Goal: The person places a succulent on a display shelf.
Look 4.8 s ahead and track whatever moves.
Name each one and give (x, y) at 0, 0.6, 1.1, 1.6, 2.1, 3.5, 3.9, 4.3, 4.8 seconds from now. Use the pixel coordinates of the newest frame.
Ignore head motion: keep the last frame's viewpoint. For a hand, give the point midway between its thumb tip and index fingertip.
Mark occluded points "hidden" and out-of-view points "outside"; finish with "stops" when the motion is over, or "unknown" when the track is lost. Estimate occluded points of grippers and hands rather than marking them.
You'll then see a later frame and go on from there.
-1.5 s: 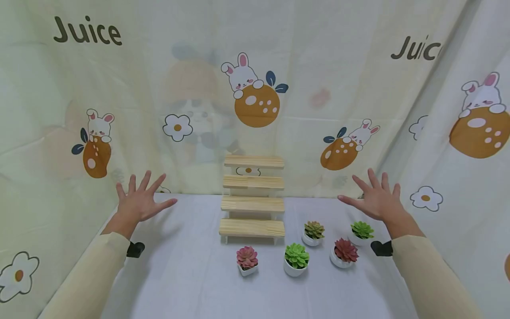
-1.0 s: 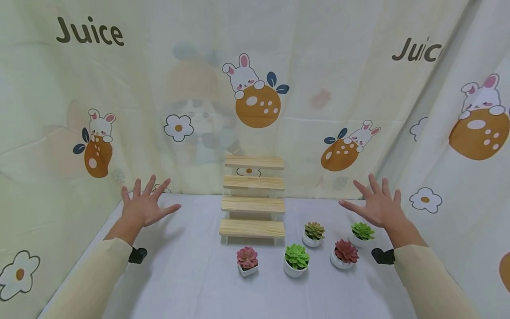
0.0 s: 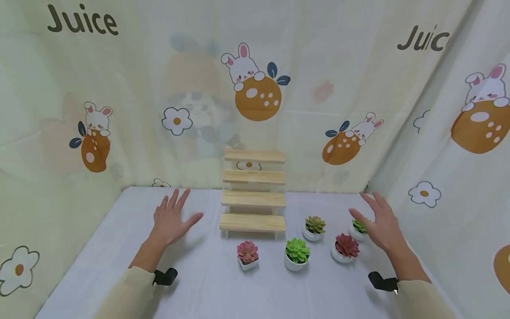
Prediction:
dark red succulent in round white pot: (345, 248) (345, 248) (345, 248) (347, 249) (346, 248) (345, 248) (340, 240) (331, 227) (317, 210)
left hand: (205, 200) (220, 207) (232, 213) stops
right hand: (362, 201) (356, 225) (356, 238) (351, 242) (348, 245) (346, 244) (341, 237) (334, 224) (322, 208)

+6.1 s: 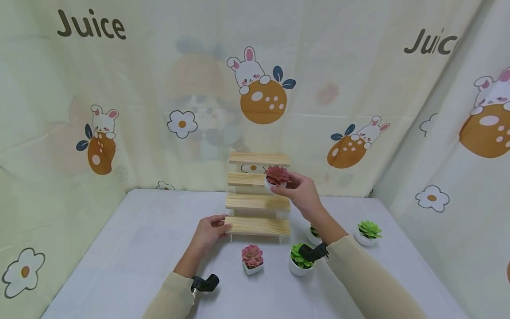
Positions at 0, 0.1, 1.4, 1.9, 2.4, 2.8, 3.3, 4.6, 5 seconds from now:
dark red succulent in round white pot: (277, 178) (273, 174) (250, 151) (246, 149) stops
right hand: (282, 179) (278, 175) (256, 154) (253, 151) (254, 151) (254, 152) (262, 154) (294, 180) (308, 194)

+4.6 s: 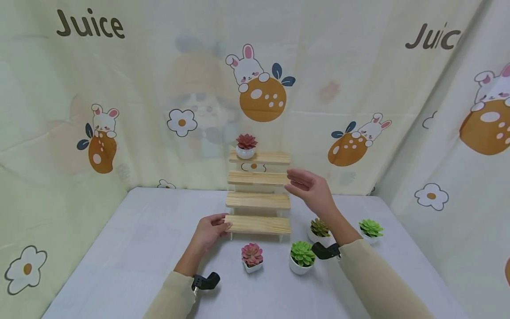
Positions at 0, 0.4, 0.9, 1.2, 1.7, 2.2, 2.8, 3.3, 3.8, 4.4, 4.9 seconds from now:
right hand: (294, 178) (308, 192) (330, 211) (346, 219) (367, 226) (381, 224) (375, 228) (375, 229) (375, 228) (375, 229) (370, 230)

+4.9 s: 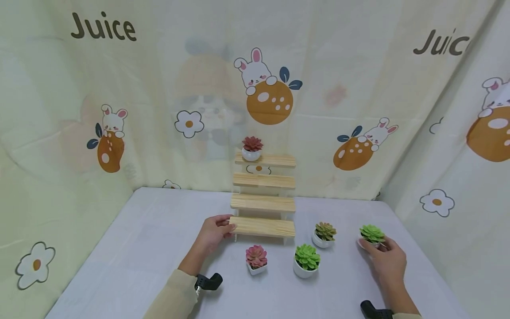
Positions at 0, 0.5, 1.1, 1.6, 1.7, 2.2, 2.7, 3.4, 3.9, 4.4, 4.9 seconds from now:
green succulent in shallow white pot: (371, 237) (360, 228) (343, 217) (332, 211) (329, 208) (316, 198) (301, 182) (290, 162) (284, 154) (284, 151) (282, 150)
right hand: (375, 234) (364, 227) (347, 215) (336, 209) (333, 207) (320, 196) (305, 183) (297, 163) (290, 156) (290, 153) (289, 151)

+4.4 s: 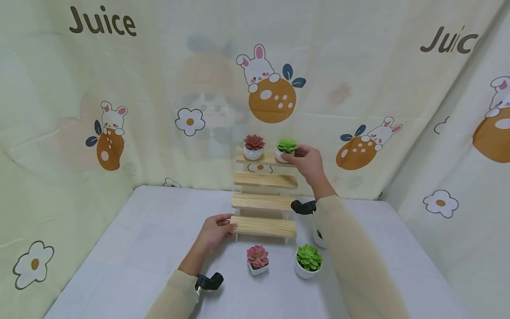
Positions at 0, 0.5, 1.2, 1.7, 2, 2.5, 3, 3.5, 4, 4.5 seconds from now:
right hand: (292, 152) (291, 150) (297, 150) (306, 163) (311, 172) (314, 191) (320, 213) (322, 235) (319, 248) (315, 253)

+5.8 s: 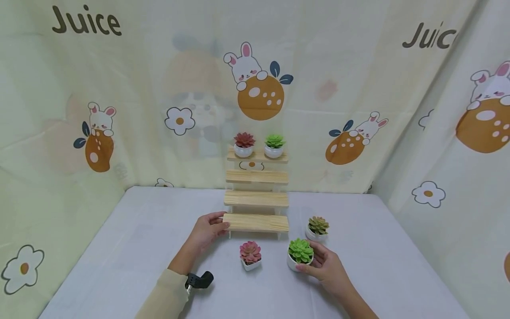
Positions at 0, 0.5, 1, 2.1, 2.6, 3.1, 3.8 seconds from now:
green succulent in tall white pot: (300, 254) (299, 253) (291, 241) (271, 211) (266, 199) (260, 189) (251, 170)
right hand: (306, 249) (306, 249) (299, 237) (280, 206) (275, 195) (269, 186) (259, 168)

